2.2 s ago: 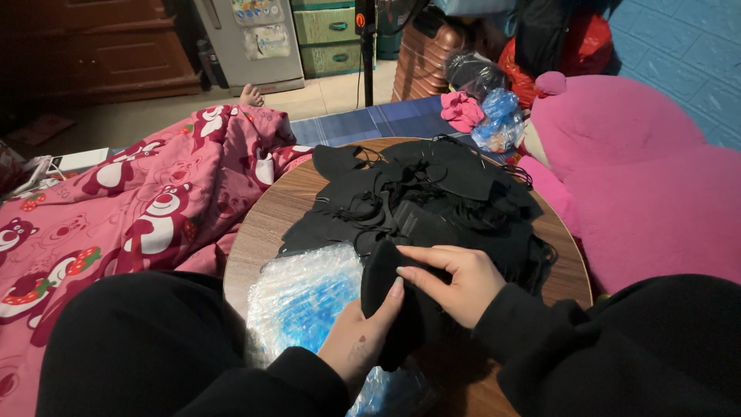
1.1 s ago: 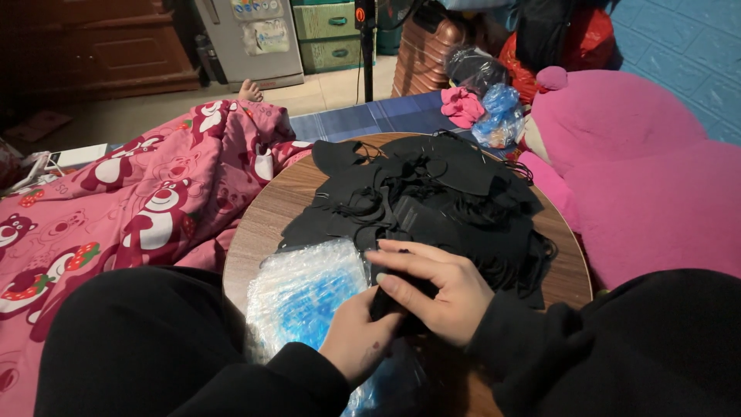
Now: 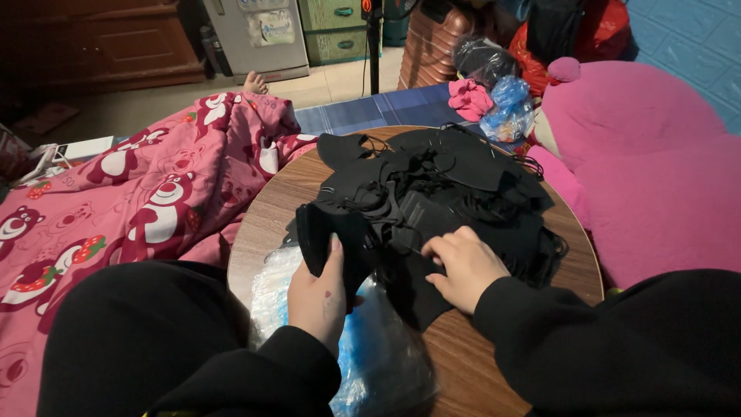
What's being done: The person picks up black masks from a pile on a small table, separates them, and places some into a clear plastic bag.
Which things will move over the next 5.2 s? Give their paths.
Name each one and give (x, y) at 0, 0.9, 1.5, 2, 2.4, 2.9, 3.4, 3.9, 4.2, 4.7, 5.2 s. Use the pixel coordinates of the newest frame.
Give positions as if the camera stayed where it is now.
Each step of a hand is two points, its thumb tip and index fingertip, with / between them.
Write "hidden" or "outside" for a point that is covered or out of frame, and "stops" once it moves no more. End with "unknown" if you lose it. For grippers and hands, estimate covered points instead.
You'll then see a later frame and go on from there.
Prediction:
stack of black masks: (340, 248) (364, 270) (395, 289) (397, 291) (403, 299) (394, 308) (375, 261) (418, 284) (427, 270) (426, 282) (412, 334)
black face mask: (419, 284) (418, 255) (409, 282) (409, 286) hidden hidden hidden hidden hidden hidden hidden
clear plastic bag: hidden hidden hidden hidden hidden hidden hidden hidden (341, 315) (345, 311) (364, 305)
left hand: (333, 238)/(347, 248) (382, 250)/(413, 262) (400, 265)/(423, 277) (396, 262)/(421, 285) (412, 298)/(414, 315) (401, 293)/(404, 311) (360, 244)/(372, 272) (424, 310)/(416, 319) (357, 267)/(325, 251) (328, 312)/(313, 298) (376, 282)/(369, 281)
right hand: (436, 278)/(429, 257) (432, 241)/(432, 222) (418, 263)/(410, 245) (417, 262)/(410, 246) (390, 284)/(380, 250) (387, 290)/(373, 253) (441, 269)/(430, 248) (421, 280)/(414, 273) (420, 251)/(426, 244) (428, 269)/(425, 261) (409, 317)/(411, 304)

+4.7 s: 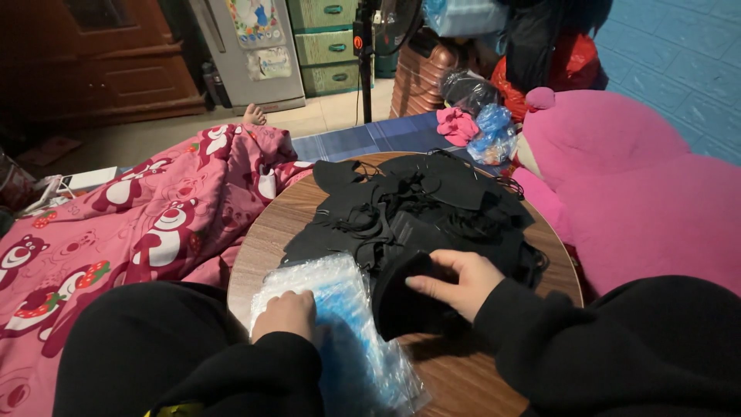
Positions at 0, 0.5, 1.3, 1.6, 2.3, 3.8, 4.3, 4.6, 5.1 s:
stack of black masks: (415, 299) (401, 349) (420, 298) (421, 305) (420, 315) (411, 327) (423, 304) (424, 303) (398, 270)
clear plastic bag: (338, 330) (355, 322) (366, 293) (365, 300) (373, 290) (382, 262) (376, 244) (370, 251) (382, 259)
left hand: (322, 332)/(307, 319) (367, 300)/(360, 299) (349, 295)/(346, 233) (345, 286)/(355, 264) (331, 271)/(338, 268) (377, 296)/(386, 268) (397, 313)/(410, 276) (407, 315)/(414, 277) (416, 310)/(428, 273)
right hand: (416, 286)/(413, 278) (398, 332)/(400, 320) (426, 265)/(421, 271) (424, 272)/(416, 273) (419, 289)/(417, 284) (407, 305)/(400, 292) (429, 262)/(427, 273) (430, 262)/(421, 269) (421, 270)/(412, 267)

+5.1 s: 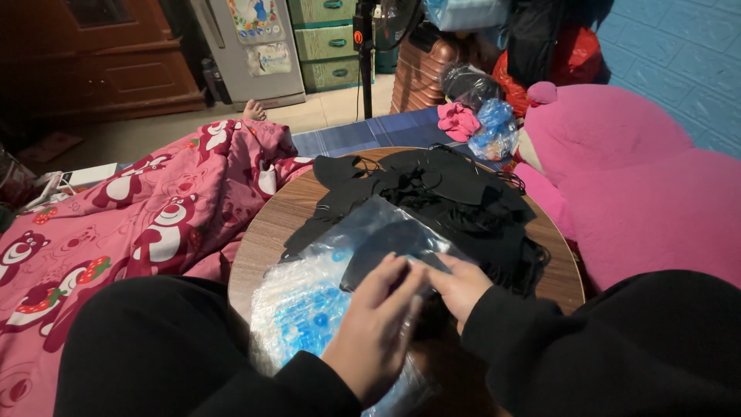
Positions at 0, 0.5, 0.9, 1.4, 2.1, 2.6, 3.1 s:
stack of black masks: (396, 266) (395, 276) (414, 267) (397, 293) (384, 267) (393, 265) (408, 289)
clear plastic bag: (380, 255) (406, 276) (428, 279) (415, 297) (384, 260) (396, 249) (405, 270)
left hand: (413, 306)/(426, 269) (458, 347)/(475, 307) (420, 309)/(430, 289) (343, 263)/(351, 283) (325, 252)/(339, 274) (380, 287)/(387, 285) (369, 274)/(377, 297)
right hand: (419, 265)/(411, 263) (415, 270)/(426, 268) (426, 267)/(424, 258) (414, 285)/(413, 271) (445, 228)/(446, 259) (414, 262)/(405, 255) (422, 258)/(420, 252)

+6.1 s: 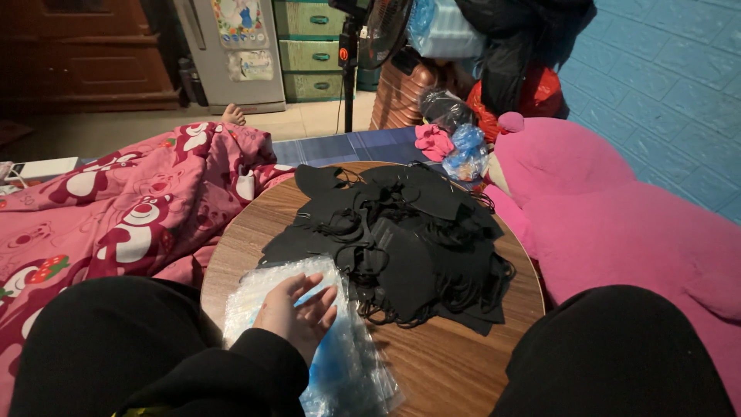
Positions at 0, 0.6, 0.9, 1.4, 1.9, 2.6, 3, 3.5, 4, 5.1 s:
small bunch of black masks: (408, 272) (408, 272) (408, 272) (395, 269) (387, 228) (382, 292) (382, 292) (382, 292) (382, 292) (375, 301)
black face mask: hidden hidden hidden hidden (421, 257) (421, 257) (435, 242) (436, 233) (410, 272) (434, 252)
left hand: (299, 278)/(315, 278) (307, 279)/(322, 281) (312, 281)/(326, 283) (314, 281)/(327, 283) (315, 281)/(330, 284) (322, 291)/(336, 292) (325, 292)/(338, 295) (322, 293)/(340, 297) (324, 292)/(340, 296) (363, 274)/(391, 310)

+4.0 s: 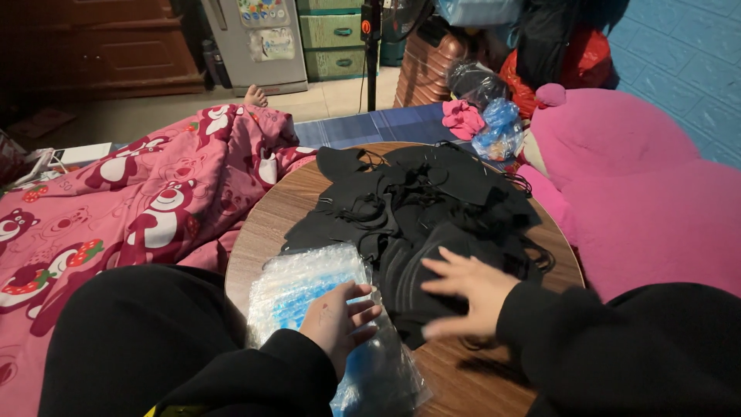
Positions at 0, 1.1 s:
black face mask: (446, 269) (469, 243)
left hand: (351, 285)/(368, 289) (394, 270)/(423, 306)
right hand: (435, 337)/(427, 285) (422, 273)/(417, 263)

